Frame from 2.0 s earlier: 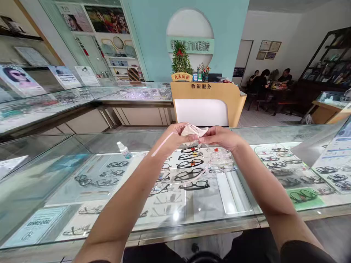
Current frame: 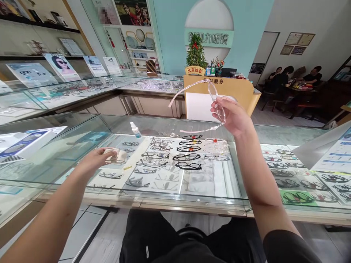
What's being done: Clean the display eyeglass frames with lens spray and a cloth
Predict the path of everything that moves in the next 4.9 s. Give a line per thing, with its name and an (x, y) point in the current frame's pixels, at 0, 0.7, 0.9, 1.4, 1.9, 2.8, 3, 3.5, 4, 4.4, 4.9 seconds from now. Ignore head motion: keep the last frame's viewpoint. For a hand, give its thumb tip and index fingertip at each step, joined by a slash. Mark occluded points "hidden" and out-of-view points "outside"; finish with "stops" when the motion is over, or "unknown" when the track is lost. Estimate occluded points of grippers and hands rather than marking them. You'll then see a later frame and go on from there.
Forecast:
clear pink eyeglasses: (216, 102) (225, 96) (228, 97) (197, 98) (196, 87) (201, 89) (202, 90) (202, 90) (204, 91) (202, 90) (200, 90)
left hand: (121, 150)/(114, 149) (219, 124)/(223, 118) (220, 115)/(222, 117) (176, 83)/(177, 86) (175, 84)/(171, 83) (192, 96)/(184, 88) (192, 96)/(185, 89) (192, 97)/(185, 90) (193, 98)/(188, 92) (192, 98)/(185, 90) (192, 97)/(181, 88)
right hand: (215, 97)/(218, 105) (226, 90)/(226, 100) (229, 88)/(226, 97) (228, 95)/(218, 95) (217, 95)/(219, 92) (211, 97)/(220, 91) (211, 97)/(220, 94) (212, 97)/(220, 94) (212, 97)/(222, 95) (212, 98)/(222, 92) (210, 99)/(220, 94)

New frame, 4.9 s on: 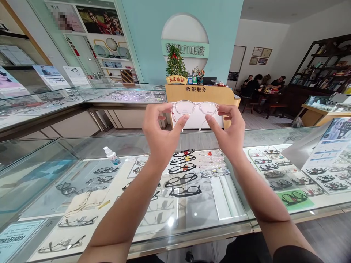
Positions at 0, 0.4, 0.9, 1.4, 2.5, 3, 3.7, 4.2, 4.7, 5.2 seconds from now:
clear pink eyeglasses: (195, 107) (196, 108) (201, 108) (201, 108) (191, 106) (192, 109) (195, 111) (197, 116) (201, 121) (201, 116)
left hand: (187, 116)/(173, 107) (188, 116)/(173, 108) (190, 117)/(181, 111) (191, 118)/(178, 112) (189, 119)/(167, 102) (189, 119)/(170, 102) (191, 119)/(174, 104) (199, 127)/(188, 107) (200, 131)/(192, 108) (202, 125)/(200, 129)
right hand: (207, 116)/(217, 110) (207, 116)/(218, 111) (210, 116)/(224, 110) (212, 116)/(223, 110) (208, 122)/(214, 106) (218, 114)/(219, 112) (218, 115)/(220, 112) (207, 120)/(206, 119) (204, 125)/(204, 129) (206, 121)/(206, 123)

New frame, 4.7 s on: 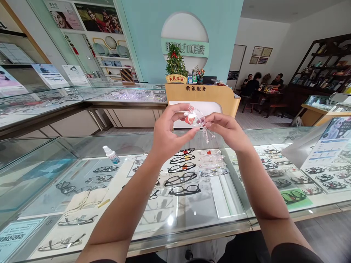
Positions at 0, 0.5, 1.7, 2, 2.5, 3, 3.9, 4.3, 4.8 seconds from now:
clear pink eyeglasses: (200, 121) (200, 116) (223, 179) (216, 183) stops
black-framed eyeglasses: (180, 178) (180, 178) (180, 178) (182, 179) (185, 181) (191, 153) (194, 156) (192, 150) (191, 151)
left hand: (199, 130)/(191, 108) (201, 124)/(199, 128) (218, 178)/(215, 184) (214, 174)/(212, 178) (186, 191)/(186, 193) (193, 154)/(189, 155) (196, 160)/(192, 158) (192, 155)/(188, 155) (191, 156)/(188, 156)
right hand: (203, 124)/(203, 128) (205, 120)/(205, 122) (218, 130)/(240, 136) (218, 130)/(243, 136) (203, 150)/(238, 155) (205, 152)/(212, 157) (197, 161)/(201, 163) (210, 151)/(210, 151) (213, 148)/(213, 148)

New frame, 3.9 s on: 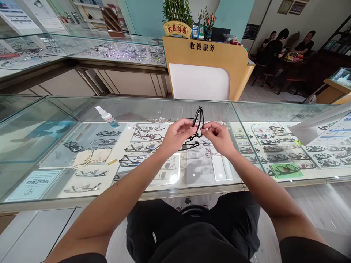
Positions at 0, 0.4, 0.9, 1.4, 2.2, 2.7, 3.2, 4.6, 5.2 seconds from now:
black-framed eyeglasses: (197, 123) (195, 118) (194, 119) (197, 127) (187, 119) (188, 120) (196, 122) (213, 119) (216, 118)
small white lens spray bottle: (108, 118) (108, 118) (108, 118) (108, 118) (108, 118) (108, 118) (108, 118) (110, 118) (126, 102)
left hand: (199, 128)/(194, 126) (195, 122)/(191, 123) (193, 123)/(190, 124) (200, 131)/(195, 130) (192, 120)/(187, 121) (194, 122)/(188, 123) (200, 133)/(191, 127) (114, 109)/(111, 112) (132, 101)/(125, 98)
right hand: (200, 129)/(204, 132) (215, 120)/(214, 121) (219, 117)/(218, 117) (209, 127)/(203, 125) (204, 130)/(205, 127) (198, 134)/(200, 129) (194, 139)/(192, 130) (208, 128)/(208, 125) (213, 123)/(212, 123)

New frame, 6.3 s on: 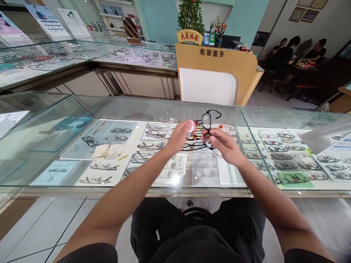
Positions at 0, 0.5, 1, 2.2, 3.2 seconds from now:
black-framed eyeglasses: (208, 130) (204, 133) (213, 125) (217, 123) (217, 127)
small white lens spray bottle: (191, 129) (193, 130) (197, 136) (128, 111) (130, 120)
left hand: (192, 119)/(194, 135) (197, 123)/(195, 136) (204, 133)/(203, 141) (137, 114)/(133, 113) (109, 152)/(101, 152)
right hand: (210, 137)/(203, 137) (207, 140)/(200, 142) (215, 130)/(207, 130) (221, 128)/(212, 126) (222, 134)/(217, 130)

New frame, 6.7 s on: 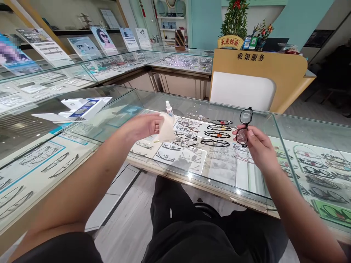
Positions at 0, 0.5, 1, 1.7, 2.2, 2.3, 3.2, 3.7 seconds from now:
cream cleaning cloth: (166, 128) (225, 112) (228, 113) (237, 118) (239, 120) (239, 120) (241, 122) (237, 122)
black-framed eyeglasses: (245, 126) (250, 122) (241, 125) (235, 128) (238, 129) (237, 129) (239, 129) (236, 132)
left hand: (166, 118)/(166, 119) (223, 108)/(221, 104) (234, 115)/(226, 111) (235, 114)/(229, 118) (242, 117)/(235, 128) (241, 118)/(236, 128) (244, 123)/(241, 126) (240, 114)/(233, 126)
right hand: (248, 131)/(239, 127) (251, 126)/(241, 125) (243, 127)/(234, 128) (236, 131)/(230, 136) (238, 131)/(233, 136) (238, 131)/(233, 136) (241, 129)/(235, 136) (236, 133)/(230, 139)

